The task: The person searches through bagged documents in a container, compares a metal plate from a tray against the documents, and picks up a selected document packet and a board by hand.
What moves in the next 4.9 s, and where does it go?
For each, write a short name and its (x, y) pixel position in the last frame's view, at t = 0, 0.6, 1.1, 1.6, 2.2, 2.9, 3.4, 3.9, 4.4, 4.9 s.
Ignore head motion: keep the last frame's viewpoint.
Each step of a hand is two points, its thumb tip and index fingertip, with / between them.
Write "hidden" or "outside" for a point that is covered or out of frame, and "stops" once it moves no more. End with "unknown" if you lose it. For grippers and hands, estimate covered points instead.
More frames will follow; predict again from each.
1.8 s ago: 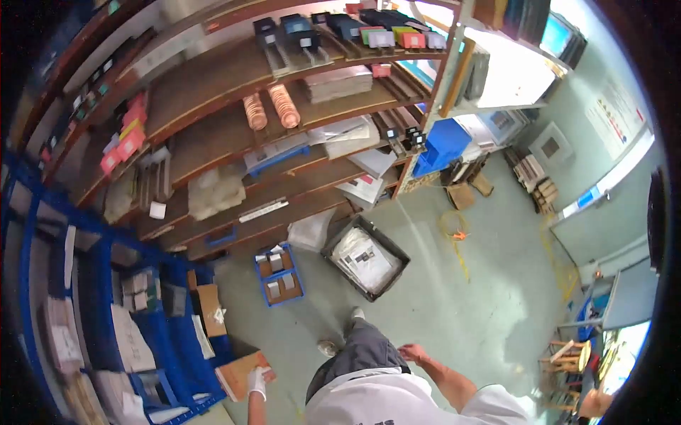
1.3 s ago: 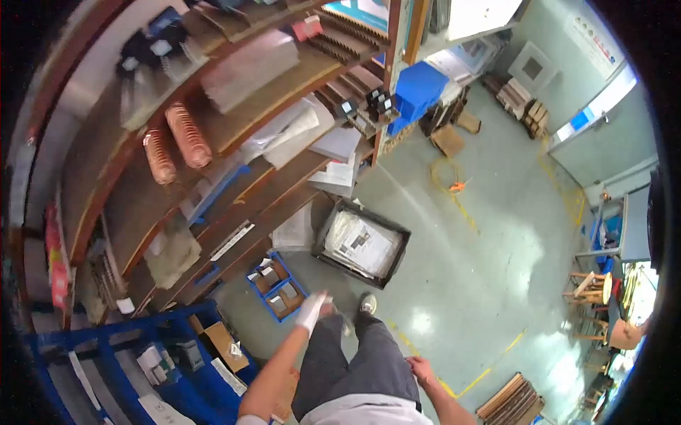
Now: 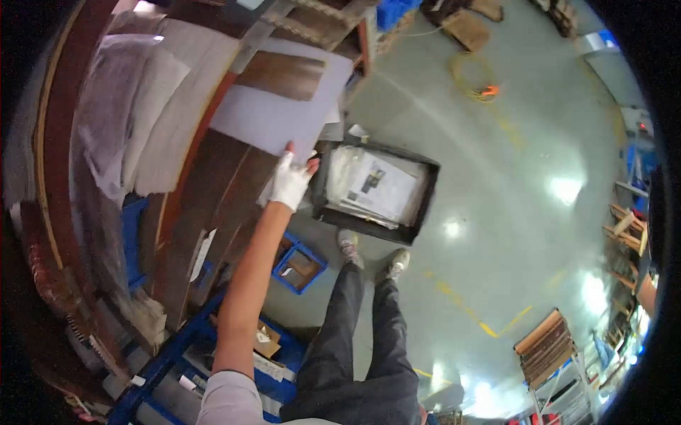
stack of beige sheets: (140, 313) (140, 313) (140, 313) (140, 313) (145, 314) (137, 299) (145, 308) (134, 307) (132, 311) (131, 313)
left hand: (287, 146)/(301, 148) (334, 333)/(330, 329) (369, 359)/(365, 347) (257, 393)/(258, 385) (162, 340)/(134, 326) (137, 323)/(138, 317) (152, 331)/(139, 320) (142, 334)/(139, 326) (138, 334)/(135, 325) (137, 333)/(136, 326)
right hand: (394, 392)/(388, 392) (413, 383)/(412, 377) (438, 352)/(432, 355) (406, 374)/(403, 371) (371, 396)/(370, 390) (365, 410)/(370, 403) (368, 409)/(371, 402) (372, 405)/(374, 399) (396, 394)/(396, 388) (397, 393)/(396, 389)

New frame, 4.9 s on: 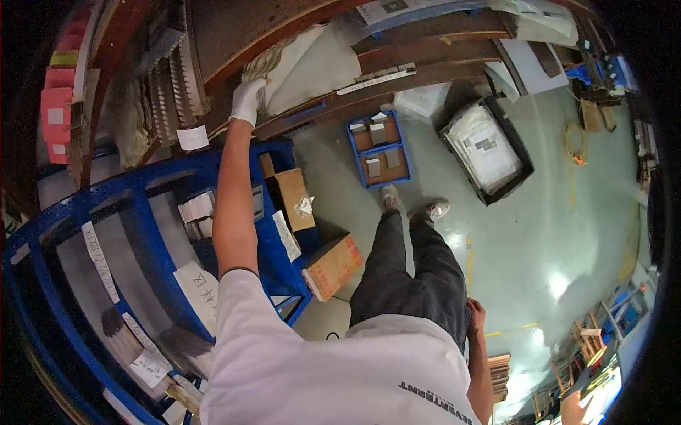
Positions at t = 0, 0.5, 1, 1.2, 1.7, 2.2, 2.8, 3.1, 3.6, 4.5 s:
stack of beige sheets: (279, 57) (300, 68) stops
left hand: (264, 80)/(264, 75) (301, 96)/(279, 70) (300, 102)/(282, 76) (301, 101)/(285, 76) (301, 103)/(288, 79) (298, 101)/(288, 80) (258, 101)/(252, 93) (249, 94)/(244, 86) (219, 95)/(216, 87) (363, 83)/(368, 67)
right hand: (469, 301)/(466, 298) (475, 296)/(472, 295) (437, 288)/(434, 289) (424, 286)/(422, 287) (411, 282)/(409, 286) (419, 262)/(425, 257) (454, 208)/(454, 206) (467, 181)/(474, 172) (470, 184)/(473, 184) (471, 185)/(473, 179)

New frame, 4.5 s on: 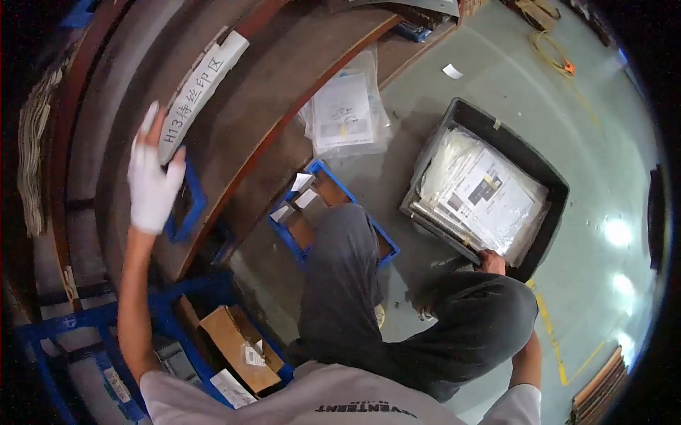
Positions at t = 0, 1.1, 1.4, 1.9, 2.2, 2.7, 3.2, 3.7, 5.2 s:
small shiny metal plate: (316, 208) (316, 208) (313, 210) (314, 210) (313, 197) (350, 194) (350, 194) (315, 208) (308, 200)
left hand: (177, 149)/(163, 107) (312, 227)/(305, 228) (314, 228)/(307, 227) (310, 226)/(307, 225) (307, 212)/(307, 214) (335, 215)/(334, 214) (335, 213)/(334, 213) (312, 221)/(309, 221) (407, 193)/(403, 177)
right hand: (477, 267)/(478, 256) (478, 263)/(479, 253) (479, 262)/(478, 254) (478, 262)/(478, 253) (479, 264)/(478, 253) (477, 265)/(479, 254) (477, 266)/(478, 253) (477, 263)/(478, 254) (457, 305)/(454, 303)

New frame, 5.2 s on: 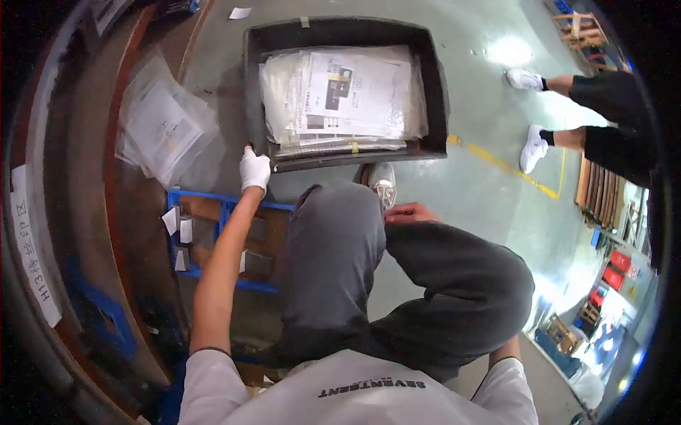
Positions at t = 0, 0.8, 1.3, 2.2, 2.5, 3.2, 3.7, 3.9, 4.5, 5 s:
small shiny metal plate: (202, 231) (202, 231) (202, 231) (202, 231) (202, 231) (202, 231) (202, 231) (202, 231) (196, 224) (207, 212)
left hand: (261, 155)/(249, 143) (260, 154)/(247, 148) (309, 252)/(315, 249) (303, 316)/(304, 312) (287, 311)/(288, 309) (337, 194)/(330, 168) (250, 243)/(251, 230) (207, 250)/(205, 231) (204, 243)/(207, 221) (219, 237)/(198, 203)
right hand: (390, 220)/(386, 220) (417, 179)/(415, 154) (398, 161)/(391, 151) (413, 183)/(404, 174) (413, 184)/(401, 172) (416, 187)/(408, 176) (411, 189)/(404, 173) (383, 179)/(380, 167) (325, 132)/(327, 129) (332, 132)/(338, 128)

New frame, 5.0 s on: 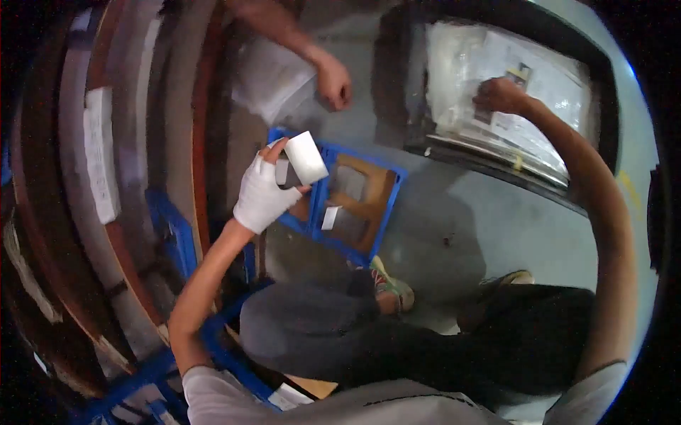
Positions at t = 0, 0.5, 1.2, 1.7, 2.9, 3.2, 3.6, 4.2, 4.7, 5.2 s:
small shiny metal plate: (305, 157) (450, 101) (343, 154) (298, 160) (307, 158) stops
bagged document with black card artwork: (521, 88) (521, 88) (521, 88) (521, 88) (521, 88) (521, 88) (545, 149) (546, 146) (527, 208) (536, 214)
left hand: (306, 188)/(288, 140) (426, 78)/(482, 126) (346, 173)/(342, 137) (305, 174)/(311, 152) (482, 188)/(502, 162) (518, 176)/(522, 172) (509, 245)/(525, 234) (485, 186)/(494, 167) (485, 209)/(488, 206) (489, 225)/(493, 223)
right hand: (478, 104)/(485, 102) (480, 106)/(484, 104) (485, 109)/(487, 108) (484, 105)/(489, 106) (506, 102)/(513, 107) (539, 98)/(543, 90) (550, 124)/(558, 116) (562, 111)/(559, 109) (531, 163)/(523, 158) (545, 125)/(544, 115)

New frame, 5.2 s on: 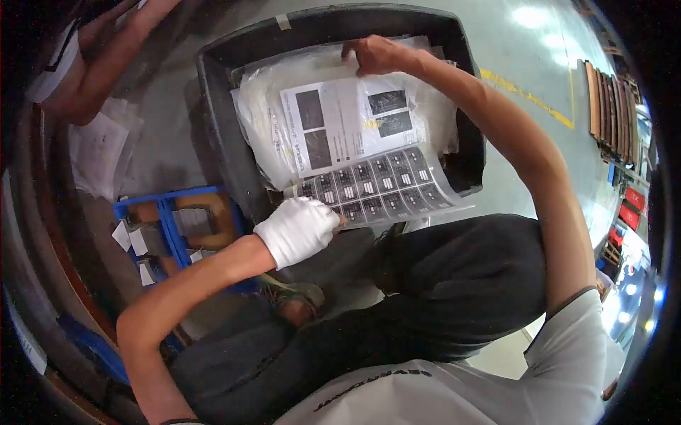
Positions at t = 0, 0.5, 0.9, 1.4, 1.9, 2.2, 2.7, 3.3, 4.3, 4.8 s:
bagged document with dark rectangle grid: (351, 119) (381, 199) (376, 200) (373, 197) (384, 197) hidden hidden hidden hidden hidden
bagged document with black circle pattern: hidden (348, 121) (346, 122) (344, 121) (359, 150) (377, 207) (375, 203) (377, 205) hidden hidden
bagged document with white line drawings: hidden hidden hidden hidden (331, 153) (331, 153) (330, 126) (330, 146) (367, 218) hidden
bagged document with blue and yellow artwork: hidden hidden hidden hidden hidden hidden hidden hidden (345, 138) (362, 207)
left hand: (328, 231)/(333, 224) (327, 231)/(332, 225) (337, 244)/(343, 236) (333, 243)/(352, 220) (335, 230)/(361, 202) (335, 244)/(342, 234) (345, 242)/(352, 232) (340, 238)/(355, 218) (340, 247)/(347, 236) (333, 244)/(341, 234)
right hand: (357, 73)/(352, 62) (348, 102)/(339, 88) (347, 73)/(342, 56) (355, 63)/(348, 57) (373, 147)/(368, 145) (346, 115)/(343, 112) (362, 63)/(363, 62) (357, 135)/(360, 132) (376, 125)/(363, 121) (353, 80)/(349, 69)

